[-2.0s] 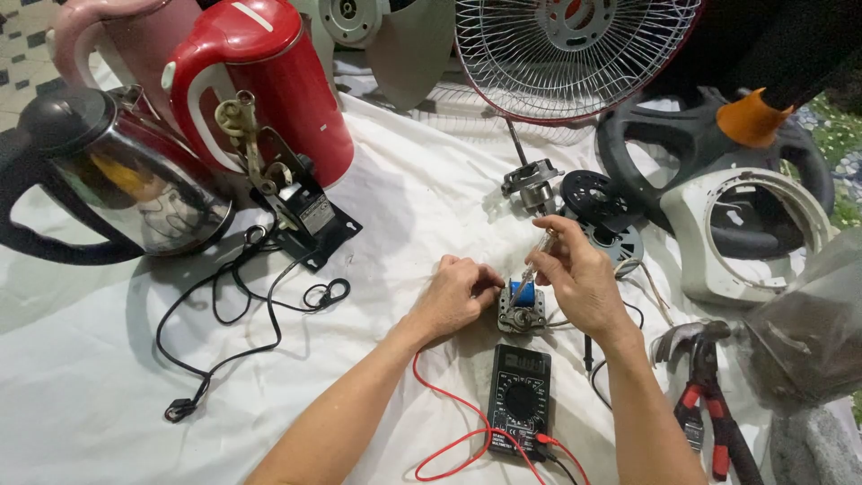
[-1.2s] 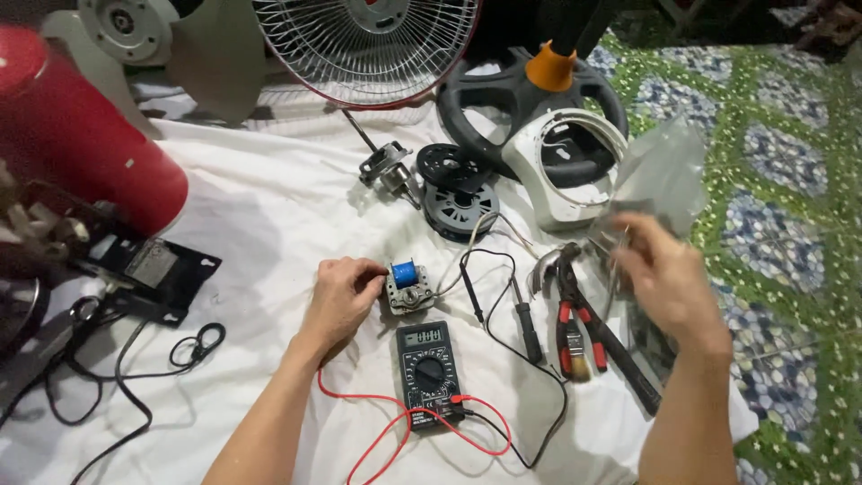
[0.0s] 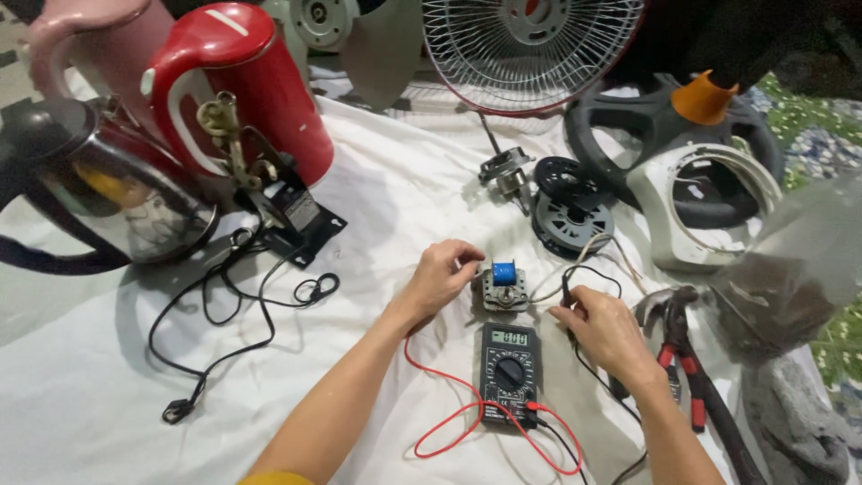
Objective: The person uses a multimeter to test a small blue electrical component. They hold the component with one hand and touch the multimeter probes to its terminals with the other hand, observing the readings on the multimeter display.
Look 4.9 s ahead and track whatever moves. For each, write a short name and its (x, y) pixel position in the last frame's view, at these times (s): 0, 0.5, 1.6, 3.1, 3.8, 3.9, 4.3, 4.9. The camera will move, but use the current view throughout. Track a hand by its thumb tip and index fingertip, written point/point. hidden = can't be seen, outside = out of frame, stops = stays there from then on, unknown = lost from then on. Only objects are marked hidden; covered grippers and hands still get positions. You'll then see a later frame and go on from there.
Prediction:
red multimeter probe: (411, 331) (425, 302) (439, 309) (459, 265) stops
black multimeter probe: (567, 302) (573, 261) (564, 262) (559, 238) (565, 243) stops
left hand: (479, 264)/(483, 257) (450, 252)/(450, 245) (437, 312)/(438, 304) (468, 265)/(468, 262) stops
right hand: (556, 313)/(566, 309) (554, 259)/(550, 264) (538, 261)/(537, 264) (544, 249)/(544, 254) (547, 253)/(545, 256) (546, 257)/(544, 258) (548, 252)/(549, 249) (548, 253)/(549, 249)

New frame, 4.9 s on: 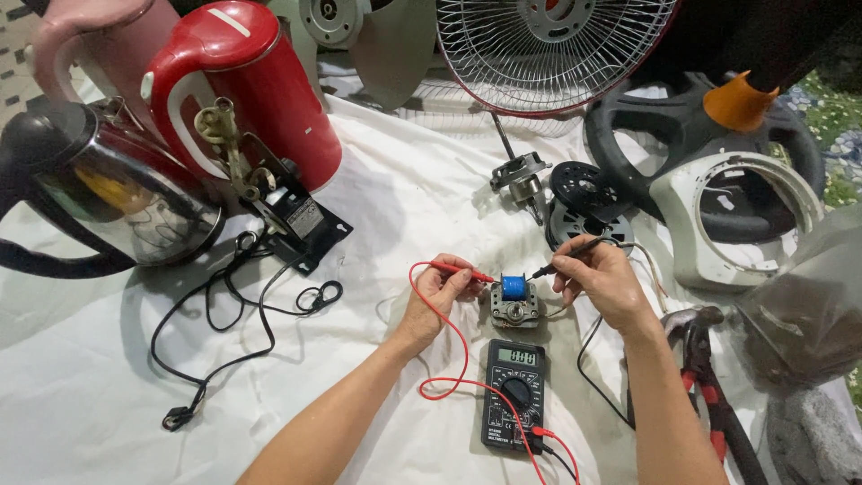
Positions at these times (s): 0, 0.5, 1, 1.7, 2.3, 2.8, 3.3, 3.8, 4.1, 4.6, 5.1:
red multimeter probe: (465, 272) (465, 274) (464, 275) (466, 280) (470, 281) (470, 282) (472, 282) stops
black multimeter probe: (566, 259) (567, 259) (566, 263) (562, 270) (555, 273) (555, 272) (557, 270) (578, 288) (572, 300) stops
left hand: (469, 269)/(470, 268) (471, 271)/(473, 273) (467, 271)/(470, 275) (475, 277)/(476, 280) (481, 281)/(480, 281) (482, 282)/(481, 282) (483, 281)/(482, 281) (485, 285)/(483, 285) stops
right hand: (553, 261)/(554, 257) (553, 262)/(554, 259) (552, 266)/(554, 264) (550, 274)/(549, 268) (531, 291)/(525, 280) (530, 288)/(526, 280) (540, 285)/(536, 277) (574, 279)/(565, 286) (557, 296)/(546, 301) (568, 288)/(556, 299) (563, 291)/(553, 298)

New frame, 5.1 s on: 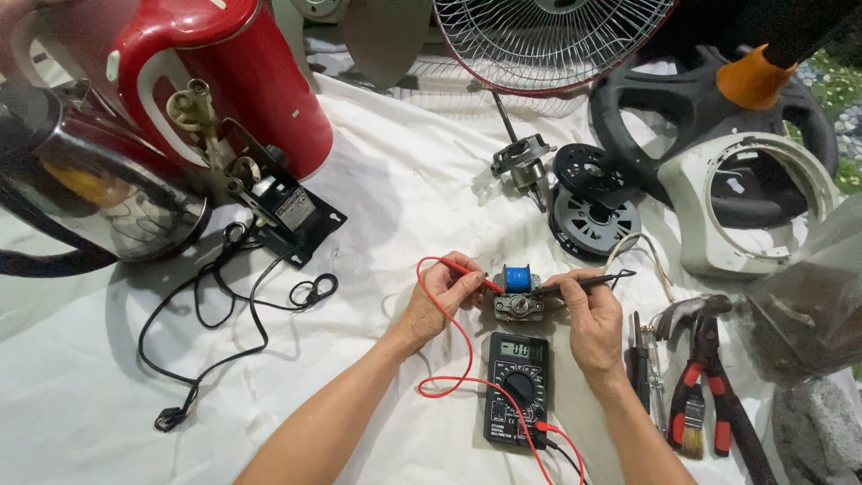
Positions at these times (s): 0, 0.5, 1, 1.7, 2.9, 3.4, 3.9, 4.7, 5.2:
black multimeter probe: (574, 284) (575, 283) (577, 283) (578, 282) (576, 281) (580, 283) (579, 283) (578, 292) (571, 311)
right hand: (566, 279)/(556, 286) (568, 277)/(557, 284) (574, 275)/(562, 282) (574, 273)/(563, 281) (565, 275)/(558, 282) (574, 272)/(565, 280) (573, 274)/(564, 284) (569, 282)/(557, 296) (557, 313)/(549, 308)

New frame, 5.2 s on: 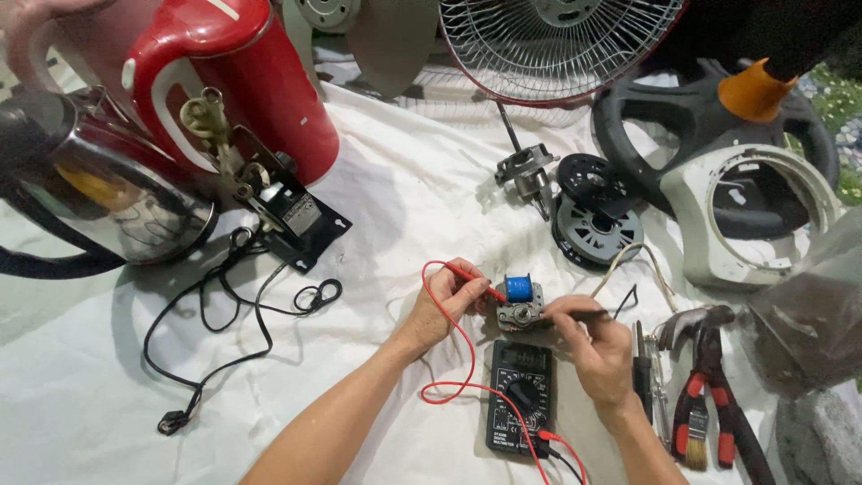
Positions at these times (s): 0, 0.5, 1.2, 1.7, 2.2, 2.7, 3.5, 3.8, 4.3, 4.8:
right hand: (558, 318)/(551, 314) (553, 330)/(550, 323) (545, 329)/(546, 322) (550, 321)/(550, 318) (545, 323)/(548, 319) (546, 324)/(547, 321) (552, 321)/(553, 319) (543, 325)/(546, 321) (549, 320)/(549, 318) (543, 327)/(547, 321)

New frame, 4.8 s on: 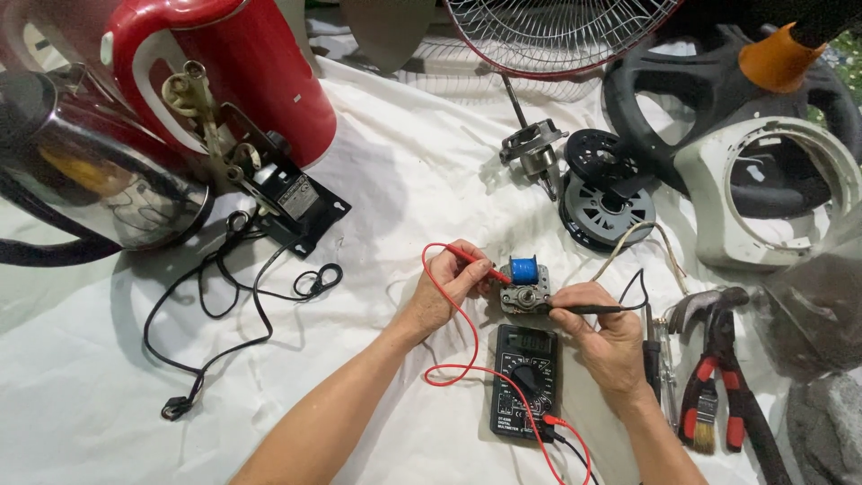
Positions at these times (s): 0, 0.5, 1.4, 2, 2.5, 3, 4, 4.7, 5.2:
black multimeter probe: (586, 309) (583, 313) (589, 312) (586, 312) (599, 295) (582, 276) stops
right hand: (550, 312)/(554, 305) (547, 314)/(550, 308) (557, 317)/(555, 304) (553, 316)/(551, 307) (580, 291)/(575, 289) (566, 273)/(559, 277) (566, 269)/(555, 280) (568, 270)/(560, 279) (559, 272)/(556, 278)

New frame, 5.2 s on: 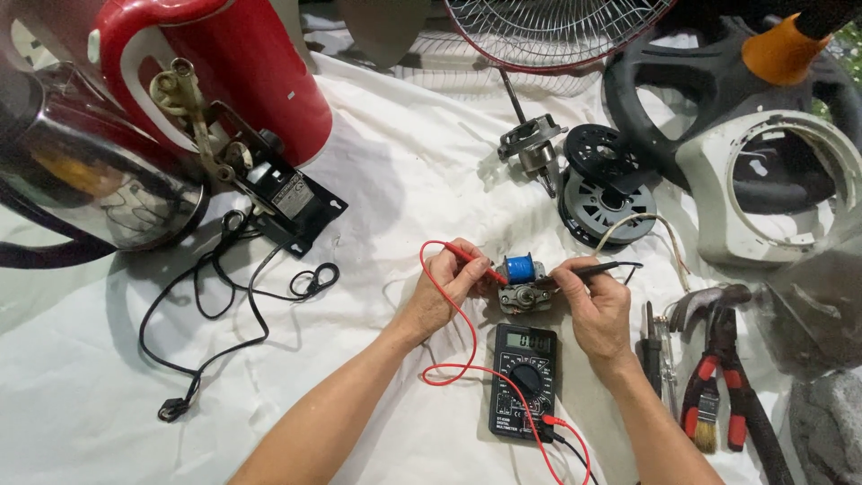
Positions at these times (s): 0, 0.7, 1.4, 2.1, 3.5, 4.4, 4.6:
black multimeter probe: (579, 272) (579, 272) (584, 271) (583, 271) (590, 299) (586, 307) (578, 313)
right hand: (557, 269)/(554, 275) (554, 270)/(549, 278) (559, 265)/(554, 273) (559, 266)/(554, 275) (569, 288)/(561, 298) (557, 298)/(555, 301) (545, 307)/(544, 306)

